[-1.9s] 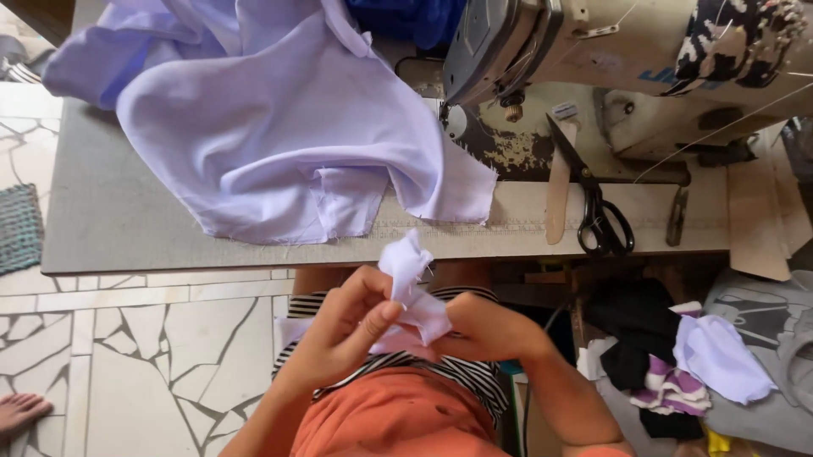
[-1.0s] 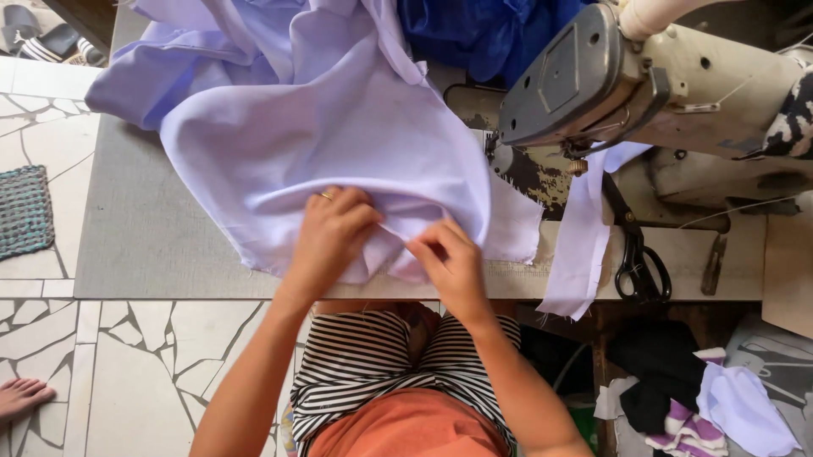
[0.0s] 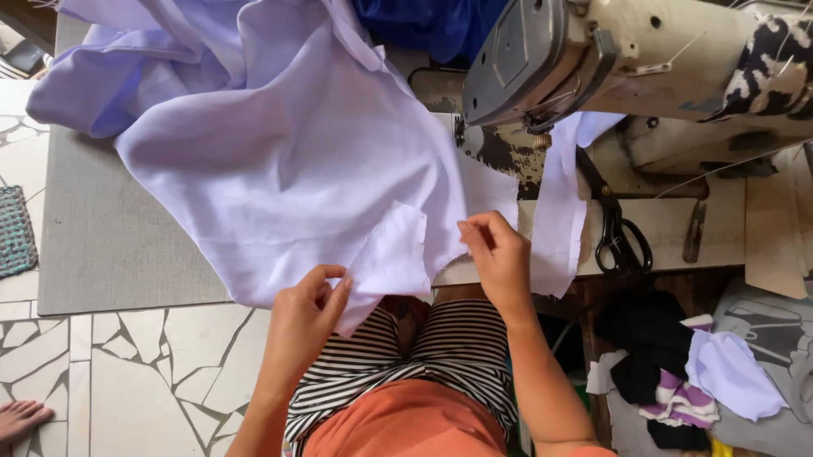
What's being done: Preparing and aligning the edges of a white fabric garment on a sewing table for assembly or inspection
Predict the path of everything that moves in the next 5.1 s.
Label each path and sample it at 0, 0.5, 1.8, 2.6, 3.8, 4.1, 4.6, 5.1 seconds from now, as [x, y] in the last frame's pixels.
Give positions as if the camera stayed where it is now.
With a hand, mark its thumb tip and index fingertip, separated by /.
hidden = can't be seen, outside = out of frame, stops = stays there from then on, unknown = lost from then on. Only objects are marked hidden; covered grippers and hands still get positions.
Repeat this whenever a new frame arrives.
pale lavender-white garment: [292, 159] [275, 173] [273, 175] [275, 178] [277, 178] [278, 177] [279, 175] [294, 182]
left hand: [348, 285]/[346, 284] [381, 310]/[371, 281] [373, 305]/[383, 265] [365, 302]/[385, 269] [366, 302]/[384, 269] [368, 301]/[384, 269] [366, 298]/[385, 267] [361, 303]/[383, 260]
right hand: [462, 226]/[463, 232] [356, 245]/[353, 243] [361, 236]/[365, 229] [377, 201]/[385, 203] [375, 197]/[385, 199] [369, 214]/[377, 214] [398, 249]/[403, 243] [423, 274]/[431, 272]

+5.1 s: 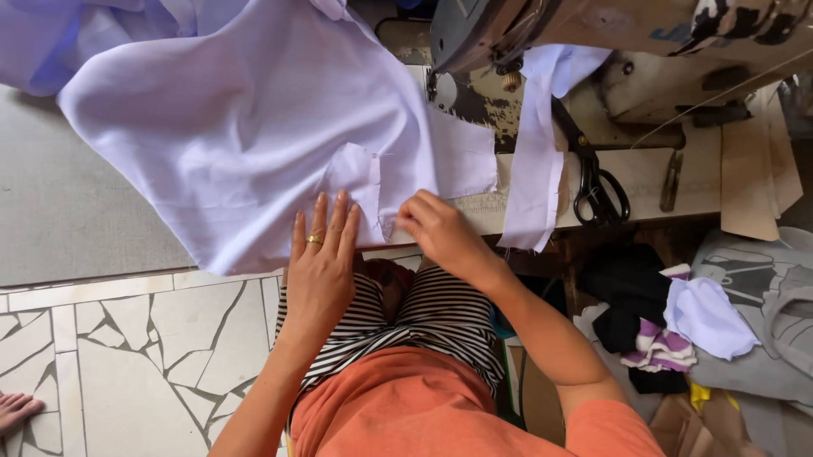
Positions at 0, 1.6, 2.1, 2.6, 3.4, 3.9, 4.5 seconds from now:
pale lavender-white garment: [254, 127] [255, 99] stops
long lavender fabric strip: [535, 159] [535, 159] [535, 159] [533, 149] [505, 110] [478, 170] [218, 293]
black tailor scissors: [591, 171] [591, 171] [591, 171] [591, 171] [623, 147] [656, 147] [629, 158]
flat beige stick: hidden hidden hidden hidden [615, 141] [615, 141] [574, 126]
left hand: [336, 256]/[355, 209] [230, 190]/[242, 181] [251, 331]/[260, 325] [290, 306]/[302, 293] [522, 113]/[554, 73] [491, 193]/[492, 181] [213, 290]/[200, 277]

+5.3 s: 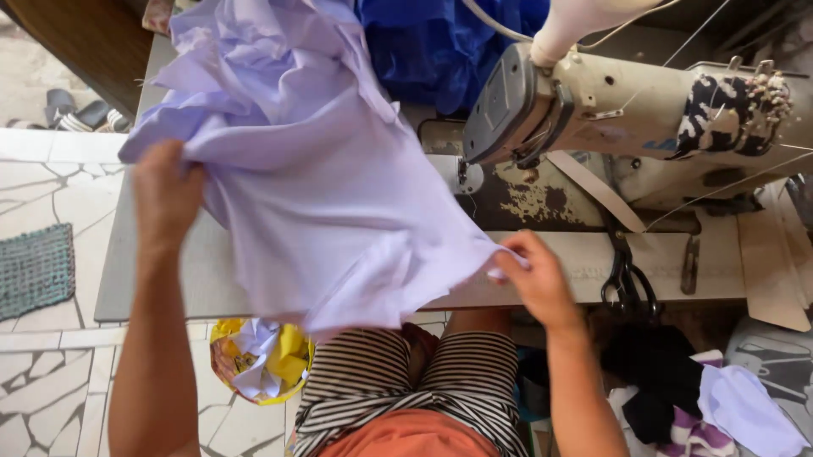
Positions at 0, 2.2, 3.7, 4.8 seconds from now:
pale lavender-white garment: [318, 178] [390, 267] [368, 262] [396, 289]
left hand: [194, 171]/[187, 161] outside/[136, 11] [149, 337]/[94, 324] unknown
right hand: [494, 258]/[499, 251] [801, 166]/[805, 192] [768, 257]/[764, 264] [717, 191]/[696, 185]

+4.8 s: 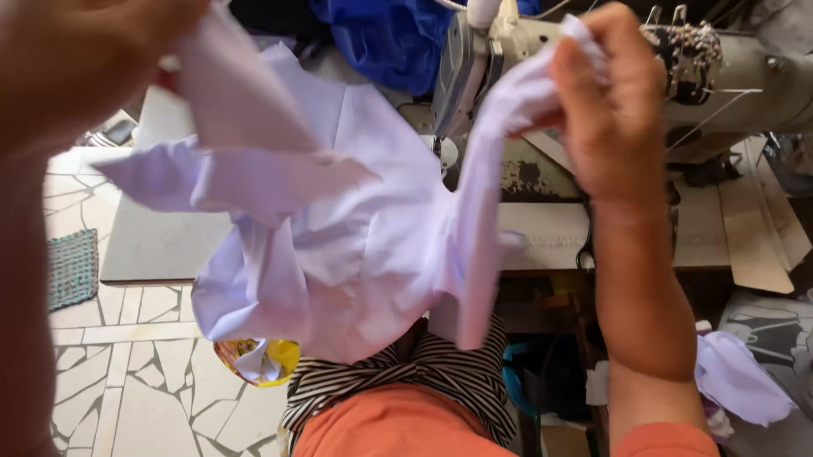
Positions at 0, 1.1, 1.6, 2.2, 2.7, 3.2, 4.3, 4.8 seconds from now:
pale lavender-white garment: [349, 222] [320, 170] [289, 184] [299, 227] [365, 231] [365, 262] [364, 255] [378, 274]
right hand: [551, 55]/[552, 65] outside [568, 2]/[572, 36] [421, 254]/[426, 246] [571, 274]/[586, 258] [423, 212]/[425, 202] [458, 222]/[438, 216] [449, 250]/[453, 198]

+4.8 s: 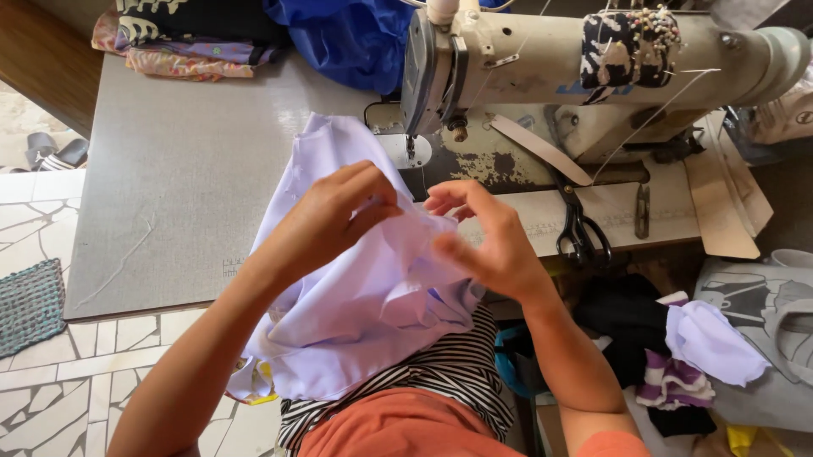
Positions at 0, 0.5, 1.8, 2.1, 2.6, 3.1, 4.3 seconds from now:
pale lavender-white garment: [362, 279] [361, 292] [457, 349] [485, 273] [316, 207] [295, 252] [269, 220]
left hand: [397, 212]/[390, 203] [424, 215]/[412, 202] [472, 337]/[464, 324] [357, 251]/[353, 238] outside [54, 277]/[57, 256] [185, 125]/[180, 130]
right hand: [432, 248]/[431, 194] [425, 231]/[443, 223] outside/[734, 430] outside unknown

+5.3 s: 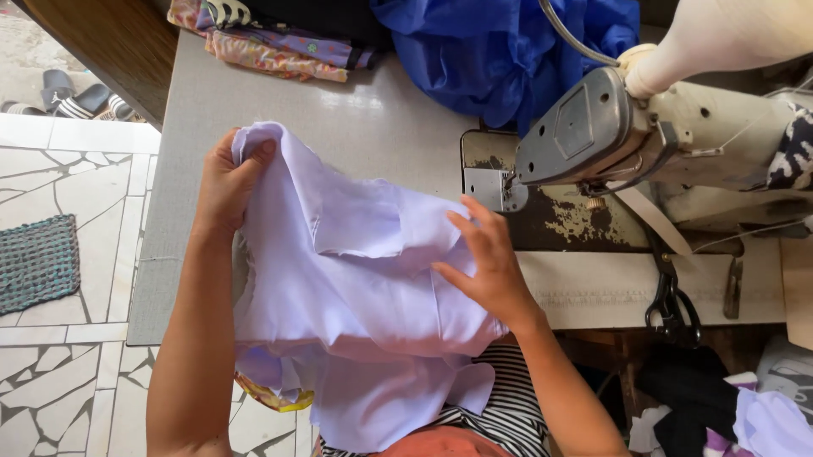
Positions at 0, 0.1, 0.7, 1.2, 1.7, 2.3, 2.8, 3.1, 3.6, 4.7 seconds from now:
pale lavender-white garment: [362, 286] [365, 286] [374, 277] [353, 288] [349, 295] [344, 294] [346, 289] [347, 288] [341, 286] [374, 287]
left hand: [270, 142]/[259, 148] [268, 142]/[257, 147] [266, 143]/[255, 147] [262, 146]/[258, 146] [250, 151]/[251, 150] [244, 147]/[246, 146] [211, 128]/[236, 135] [239, 139]/[237, 133] [223, 133]/[237, 141] [251, 156]/[242, 158]
right hand: [442, 257]/[449, 214] [442, 233]/[443, 214] [466, 208]/[475, 202] [286, 159]/[295, 154] [270, 150]/[279, 157] [261, 148]/[271, 153] [257, 160]/[259, 141] [257, 153]/[265, 161] [250, 151]/[255, 151] [483, 241]/[491, 228]

